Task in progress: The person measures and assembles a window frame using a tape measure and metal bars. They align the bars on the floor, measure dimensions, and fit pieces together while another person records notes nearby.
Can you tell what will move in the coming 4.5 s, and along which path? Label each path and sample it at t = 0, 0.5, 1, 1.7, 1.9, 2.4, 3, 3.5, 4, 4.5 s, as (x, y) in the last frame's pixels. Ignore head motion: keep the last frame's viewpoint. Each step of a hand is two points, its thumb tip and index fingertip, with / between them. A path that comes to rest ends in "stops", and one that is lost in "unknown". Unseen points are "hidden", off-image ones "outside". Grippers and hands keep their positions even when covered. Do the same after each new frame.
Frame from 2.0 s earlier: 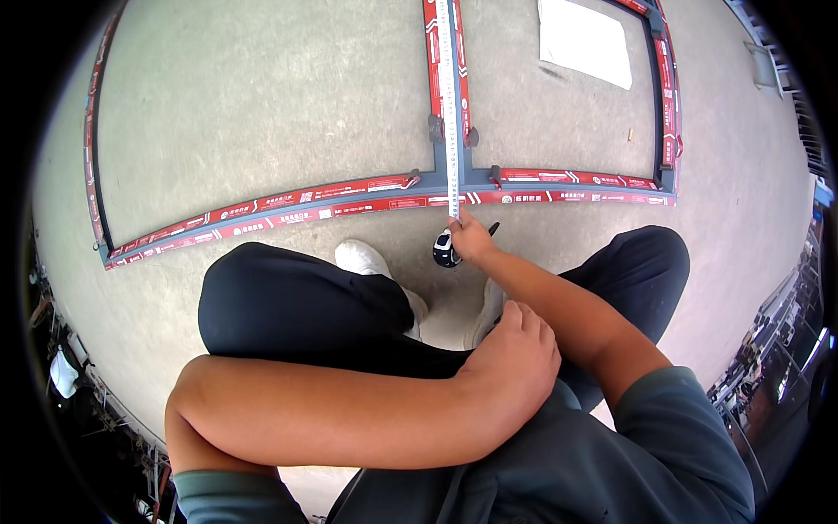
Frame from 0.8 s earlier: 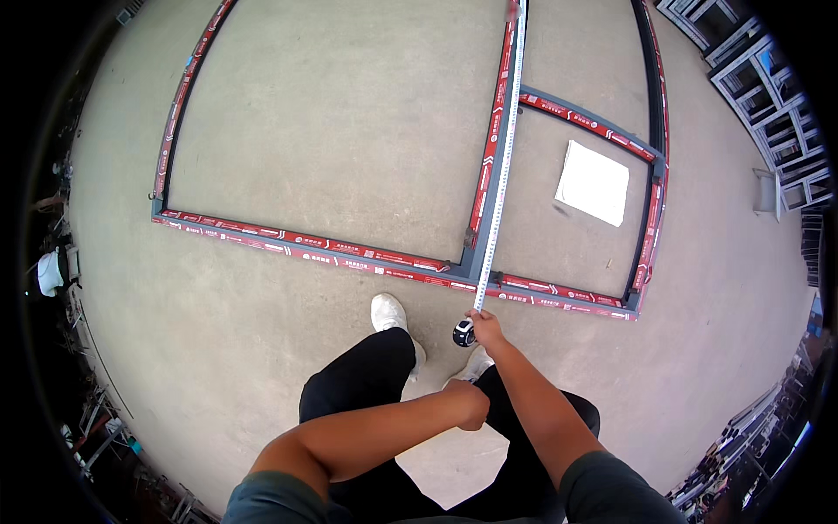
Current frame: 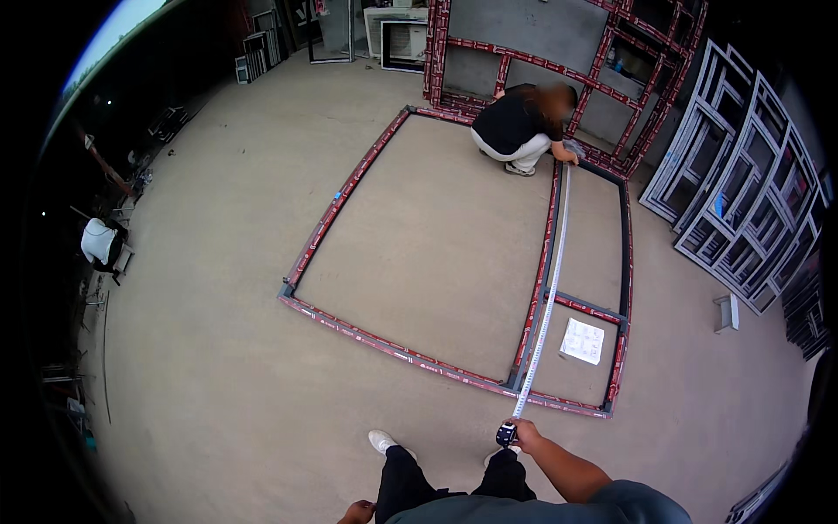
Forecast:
black and white tape measure: (507, 434) (368, 387) (232, 312) (202, 270) (208, 266) (213, 274) (226, 291) (280, 314) stops
left hand: (375, 504)/(372, 508) (234, 404)/(235, 404) (209, 416)/(213, 420) (145, 272)/(147, 276) (163, 260)/(165, 264) (213, 216)/(216, 217) (231, 260)/(236, 263) (255, 307)/(258, 308) (261, 298)/(264, 301) (262, 302)/(264, 305)
right hand: (511, 417)/(502, 421) (378, 373)/(370, 377) (244, 299)/(238, 301) (211, 261)/(209, 262) (216, 258)/(214, 258) (222, 262)/(221, 268) (236, 282)/(235, 289) (289, 306)/(287, 312) stops

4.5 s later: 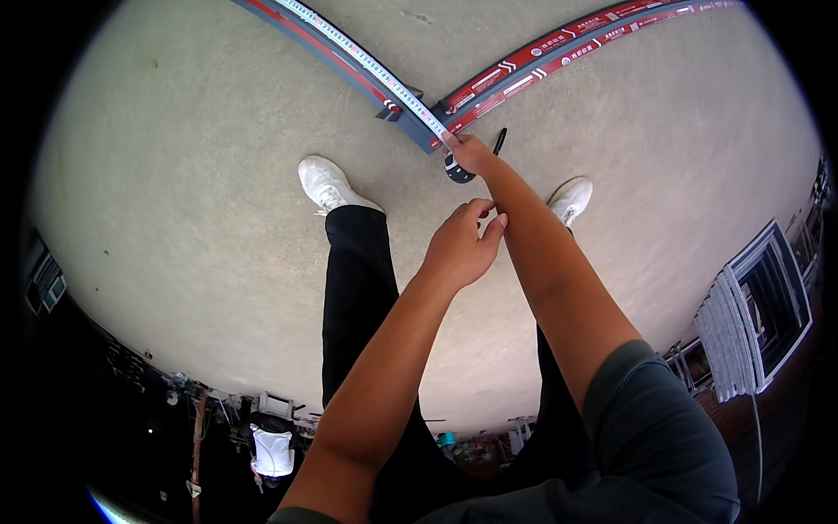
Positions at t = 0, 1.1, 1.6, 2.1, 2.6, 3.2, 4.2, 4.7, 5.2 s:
black and white tape measure: (458, 168) (455, 169) (452, 169) (452, 167) (459, 193) (570, 290) hidden hidden hidden
left hand: (503, 219)/(491, 208) (504, 215)/(493, 206) (502, 215)/(491, 207) (503, 215)/(488, 206) (458, 255)/(446, 247) (223, 408)/(220, 385) (257, 447)/(246, 404) (272, 419)/(260, 379) (388, 431)/(386, 415)
right hand: (444, 133)/(446, 150) (438, 133)/(440, 150) (439, 132)/(441, 151) (436, 133)/(438, 151) (438, 163)/(436, 171) (516, 253)/(507, 247) (681, 362)/(672, 357) (685, 397)/(677, 382) (677, 432)/(671, 414)

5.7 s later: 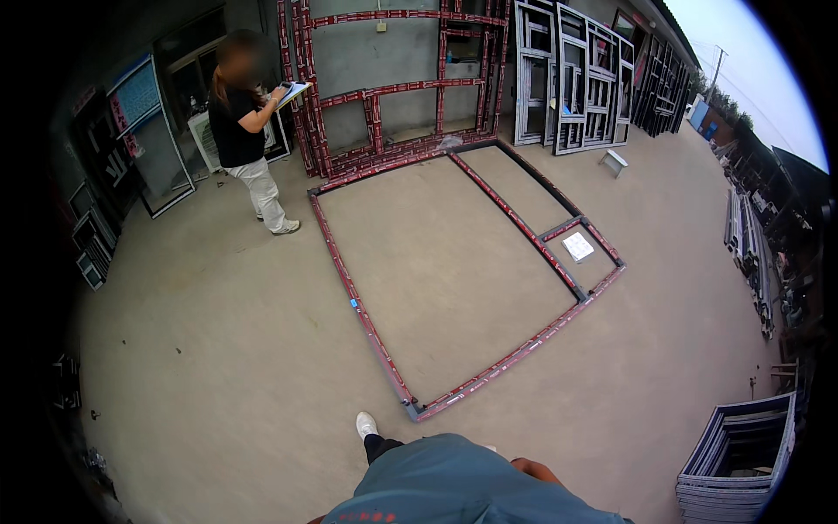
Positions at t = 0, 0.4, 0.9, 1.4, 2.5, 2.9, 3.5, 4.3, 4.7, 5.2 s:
left hand: (371, 480)/(369, 483) (371, 480)/(368, 483) (368, 480)/(365, 481) (388, 444)/(386, 445) (343, 470)/(337, 475) (381, 427)/(373, 430) (348, 461)/(344, 464) (361, 450)/(354, 455) (358, 458)/(350, 462) (282, 326)/(302, 316)
right hand: (501, 463)/(508, 472) (508, 459)/(514, 468) (507, 449)/(511, 456) (512, 440)/(514, 443) (515, 444)/(522, 443) (511, 427)/(518, 427) (511, 436)/(518, 436) (507, 429)/(511, 430) stops

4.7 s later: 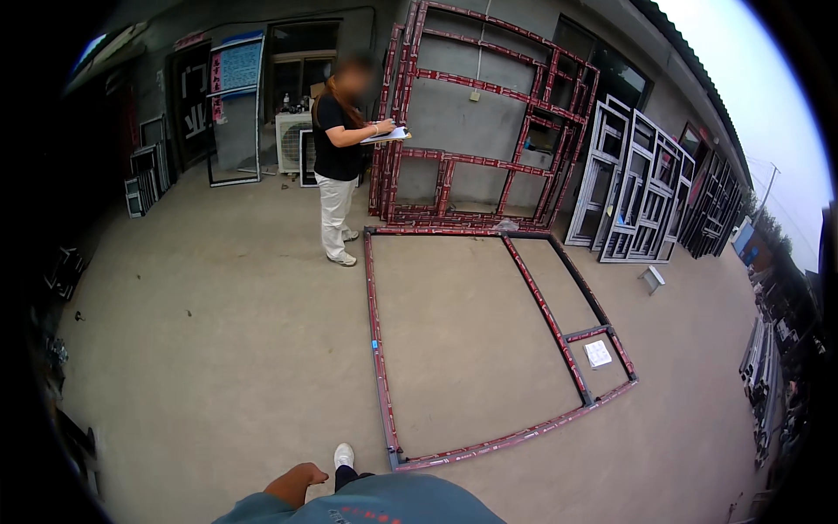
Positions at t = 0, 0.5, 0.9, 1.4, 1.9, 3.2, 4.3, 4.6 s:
black and white tape measure: hidden (339, 350) (345, 386) (338, 311) (370, 428) (355, 439) (366, 416) (369, 449)
left hand: (328, 480)/(317, 482) (324, 333)/(344, 332) (334, 369)/(349, 376) (306, 280)/(364, 270) (364, 407)/(376, 409) (344, 410)/(368, 418) (352, 369)/(400, 378) (367, 422)/(382, 429)
right hand: (483, 502)/(484, 504) (482, 496)/(485, 497) (474, 505)/(479, 506) (490, 520)/(492, 522) (477, 517)/(480, 518) (480, 518)/(482, 518) (470, 523)/outside (472, 514)/(474, 515)

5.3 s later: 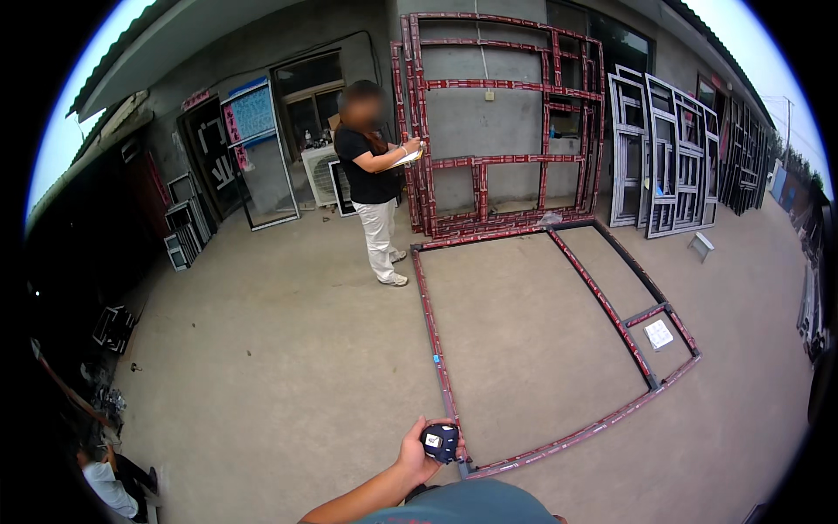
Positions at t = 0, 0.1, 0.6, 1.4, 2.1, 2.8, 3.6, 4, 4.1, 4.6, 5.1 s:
black and white tape measure: (440, 441) (437, 428) (434, 453) (429, 453) (443, 485) (444, 472) (429, 424) (463, 420) (463, 419) (423, 413) hidden
left hand: (416, 414)/(449, 420) (409, 389)/(450, 392) (425, 429)/(442, 437) (430, 425)/(450, 437) (462, 476)/(485, 461) (454, 461)/(478, 435) (436, 404)/(455, 419) (463, 398)/(482, 409) (461, 395)/(479, 406) (426, 403)/(420, 407) (433, 414)/(423, 411)
right hand: (547, 511)/(548, 511) (550, 511)/(551, 511) (549, 509)/(549, 509) outside outside (542, 523)/outside (532, 505)/(538, 504) (564, 489)/(568, 484) (566, 475)/(570, 471) (538, 444)/(541, 444) (505, 443)/(508, 442)

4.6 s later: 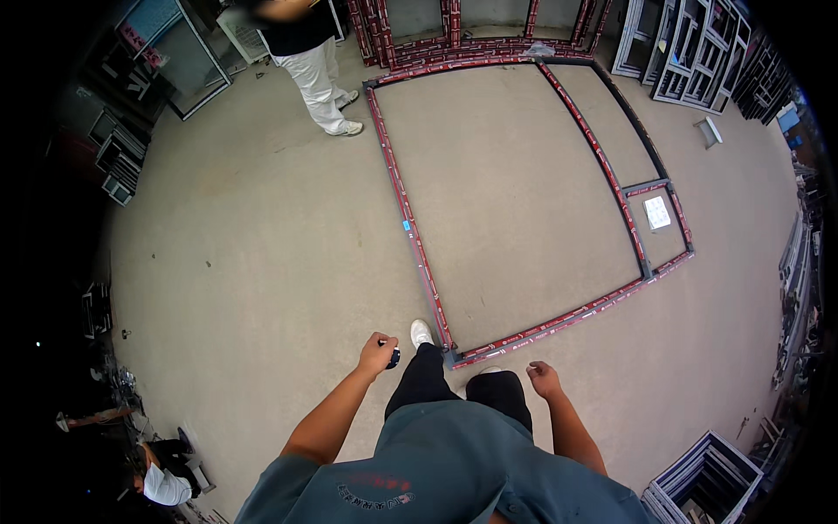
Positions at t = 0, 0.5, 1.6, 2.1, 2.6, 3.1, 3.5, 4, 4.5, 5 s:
black and white tape measure: (390, 354) hidden (391, 313) stops
red-taped grey window frame: (524, 183) (524, 183) (498, 230) (499, 236) (494, 240) (479, 253) (474, 250) (477, 254) (481, 244) (485, 234)
long metal bar with blue sticker: (406, 225) (406, 225) (405, 228) (407, 232) (408, 239) (412, 256) (412, 256) (413, 258) (408, 246) (405, 236)
left hand: (391, 342)/(385, 342) (403, 311)/(391, 306) (432, 295)/(418, 295) (432, 296)/(420, 296) (433, 296)/(421, 296) (434, 297)/(422, 294) (434, 296)/(422, 295) (429, 295)/(422, 294) stops
right hand: (525, 369)/(528, 365) (487, 343)/(489, 340) (428, 337)/(443, 323) (429, 340)/(444, 324) (445, 305)/(444, 297) (445, 244)/(449, 228) (437, 249)/(441, 230) (429, 257)/(431, 241) (418, 270)/(424, 260) (419, 270)/(424, 260)

